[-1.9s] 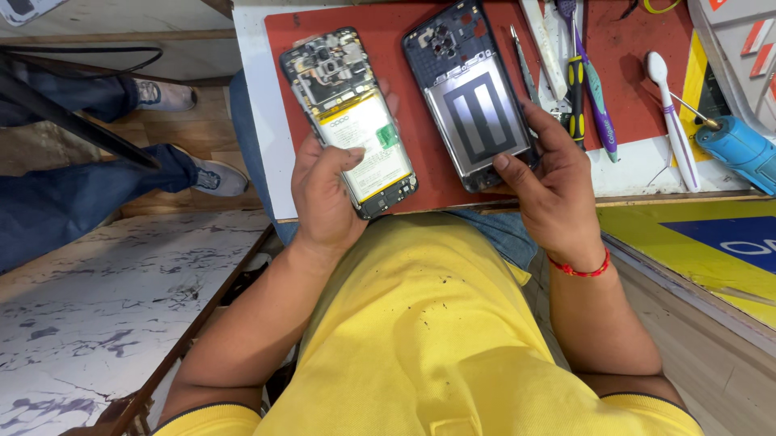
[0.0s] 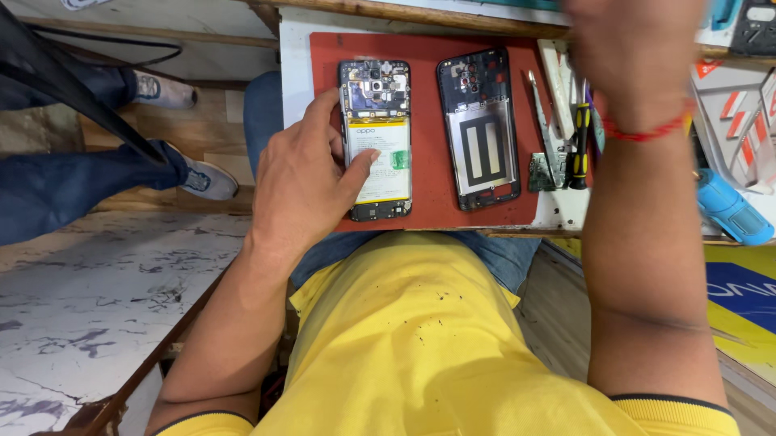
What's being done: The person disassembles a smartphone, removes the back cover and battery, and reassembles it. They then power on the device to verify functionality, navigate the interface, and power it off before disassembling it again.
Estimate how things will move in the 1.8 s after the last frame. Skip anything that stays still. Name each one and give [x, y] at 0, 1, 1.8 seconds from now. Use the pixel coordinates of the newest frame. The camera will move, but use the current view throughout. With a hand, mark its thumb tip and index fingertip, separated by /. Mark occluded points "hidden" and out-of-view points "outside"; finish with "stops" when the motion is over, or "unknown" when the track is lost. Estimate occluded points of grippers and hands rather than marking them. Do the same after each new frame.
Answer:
right hand: outside outside [616, 130]/[624, 118]

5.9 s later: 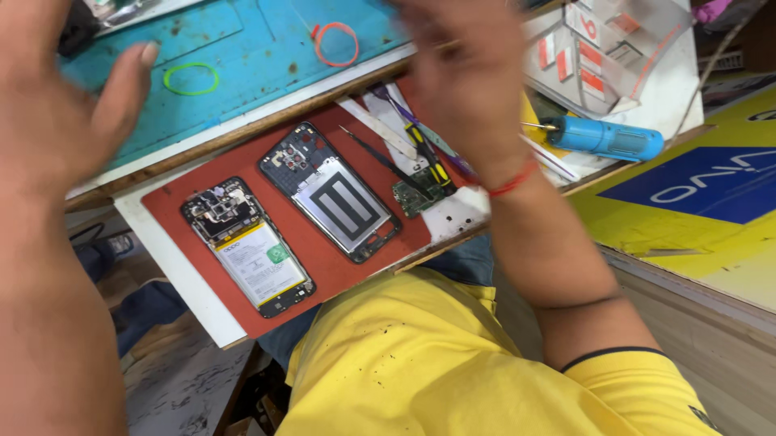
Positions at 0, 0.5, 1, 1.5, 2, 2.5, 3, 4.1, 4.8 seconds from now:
tiny phone side button: hidden hidden hidden [352, 251] [354, 253] [363, 227] [389, 216] [340, 169] [355, 171]
left hand: [121, 73]/[94, 25] [189, 230]/[155, 221] [275, 258]/[263, 244] [343, 259]/[344, 247] [324, 253]/[339, 251] [284, 216]/[272, 206] [231, 154]/[239, 131] [241, 213]/[227, 194] [250, 218]/[237, 212]

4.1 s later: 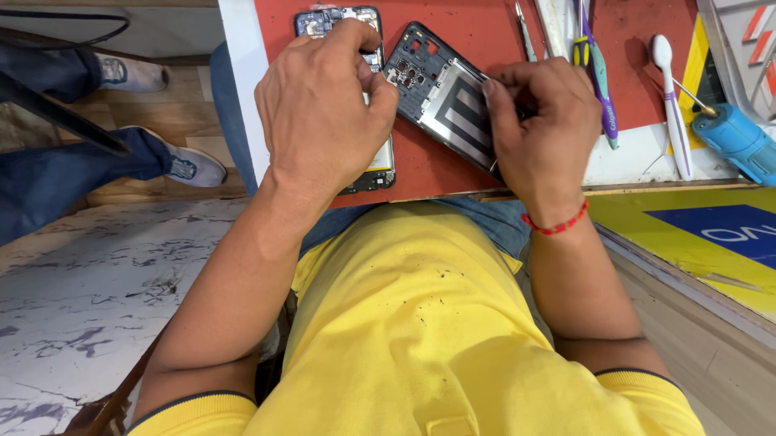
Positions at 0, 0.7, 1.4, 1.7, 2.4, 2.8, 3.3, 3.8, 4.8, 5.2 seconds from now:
black phone back frame: [455, 103] [454, 106] [457, 102] [455, 102] [452, 102] [456, 101] [456, 103] [466, 99] [471, 96] [455, 98]
tiny phone side button: [486, 78] [499, 87] [481, 74] [478, 71] [479, 67] hidden hidden hidden hidden hidden
left hand: [373, 76]/[372, 46] [380, 86]/[373, 73] [442, 46]/[454, 43] [443, 45]/[453, 43] [448, 50]/[459, 50] [446, 54]/[462, 48] [446, 49]/[464, 46] [441, 48]/[458, 42] [323, 144]/[315, 116] [318, 158]/[285, 108]
right hand: [496, 88]/[503, 89] [507, 96]/[512, 98] [490, 86]/[495, 90] [489, 84]/[496, 91] [487, 79]/[495, 89] [492, 74]/[503, 80] [493, 72]/[495, 69] [483, 136]/[498, 117] [486, 146]/[499, 151] [476, 149]/[490, 153]

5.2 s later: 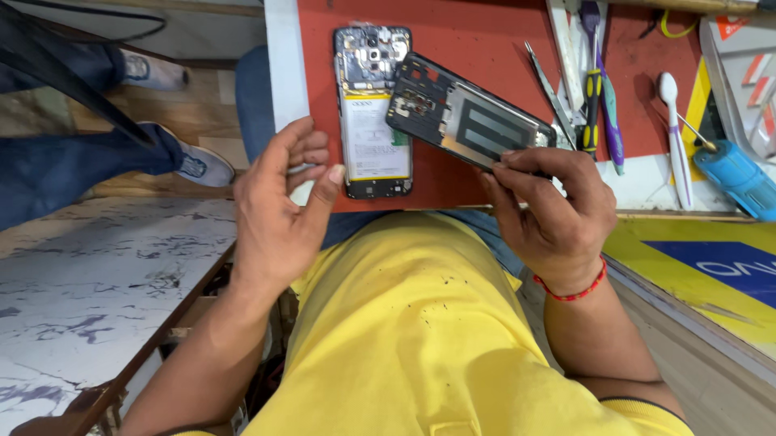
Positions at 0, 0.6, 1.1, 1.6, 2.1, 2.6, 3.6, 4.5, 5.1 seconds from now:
opened smartphone with white and yellow battery: [373, 113] [359, 111] [406, 106] [429, 102] stops
black phone back frame: [470, 116] [489, 104] [495, 99] [416, 125] [391, 130] [381, 118] [421, 98] [425, 97] [429, 101]
left hand: [337, 166]/[308, 116] [294, 150]/[293, 116] [353, 142]/[352, 107] [336, 93]/[340, 56] [326, 77]/[338, 51] [332, 62]/[346, 31] [389, 39]/outside [405, 60]/[416, 22] [397, 68]/[408, 36]
right hand: [488, 166]/[502, 170] [503, 157]/[524, 163] [515, 152]/[529, 157] [446, 181]/[459, 177] [409, 177]/[424, 172] [393, 171]/[408, 164] [444, 135]/[457, 132] [456, 128]/[470, 122] [408, 176]/[448, 116]

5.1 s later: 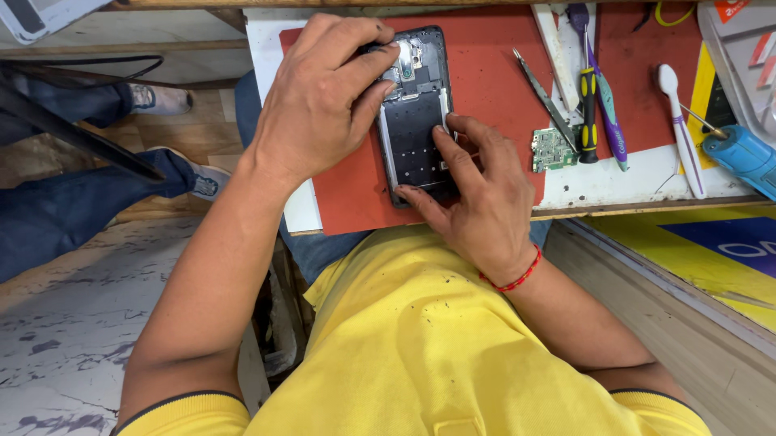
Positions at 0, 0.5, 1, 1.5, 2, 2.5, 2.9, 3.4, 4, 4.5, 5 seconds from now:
opened smartphone with white and yellow battery: [415, 117] [415, 117] [415, 117] [415, 117] [415, 117] [421, 119] [448, 141] [466, 141] [465, 130] [422, 123] [390, 133]
black phone back frame: [415, 116] [414, 120] [416, 118] [415, 120] [415, 116] [421, 118] [453, 138] [468, 139] [465, 118] [422, 118] [390, 130]
left hand: [381, 87]/[388, 55] [387, 89]/[391, 58] [385, 87]/[388, 55] [384, 86]/[387, 56] [382, 83]/[387, 40] [367, 93]/[403, 55] [416, 121]/[417, 89] [433, 144]/[438, 120] [444, 146]/[443, 99] [395, 136]/[381, 105] [367, 146]/[362, 120]
right hand: [402, 191]/[435, 130] [391, 207]/[432, 127] [401, 204]/[432, 132] [403, 207]/[429, 135] [397, 212]/[428, 147] [417, 202]/[447, 148] [477, 203]/[482, 156] [501, 167]/[501, 140] [519, 141]/[537, 117] [450, 146]/[456, 113] [439, 140]/[433, 110]

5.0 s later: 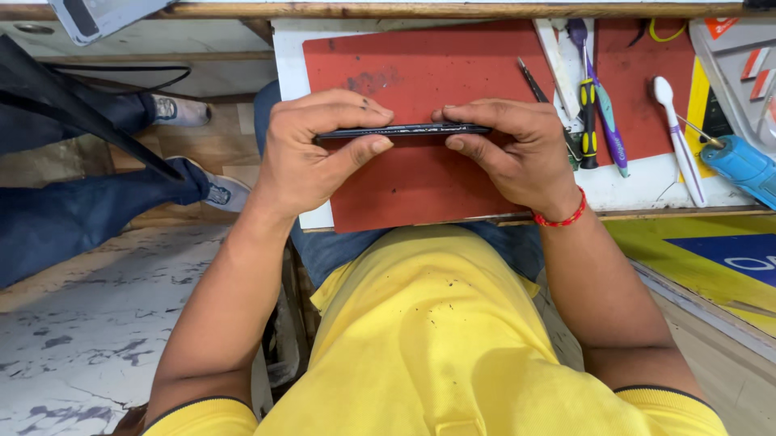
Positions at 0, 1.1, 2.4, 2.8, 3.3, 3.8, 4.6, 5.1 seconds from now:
opened smartphone with white and yellow battery: [404, 131] [409, 129] [455, 125] [474, 123] [450, 110] [440, 112] [448, 105] [386, 100]
black phone back frame: [404, 128] [410, 126] [455, 121] [479, 114] [452, 89] [440, 108] [448, 101] hidden
left hand: [382, 143]/[378, 118] [392, 141]/[388, 116] [439, 142]/[433, 113] [458, 146]/[458, 99] [433, 112]/[430, 92] [410, 125]/[410, 98] [417, 107]/[409, 77] [311, 59]/[416, 51]
right hand: [450, 139]/[445, 110] [443, 139]/[446, 113] [501, 133]/[507, 94] [507, 129]/[521, 86] [469, 133]/[479, 98] [466, 127]/[469, 98] [479, 116]/[486, 89] [463, 152]/[483, 105]

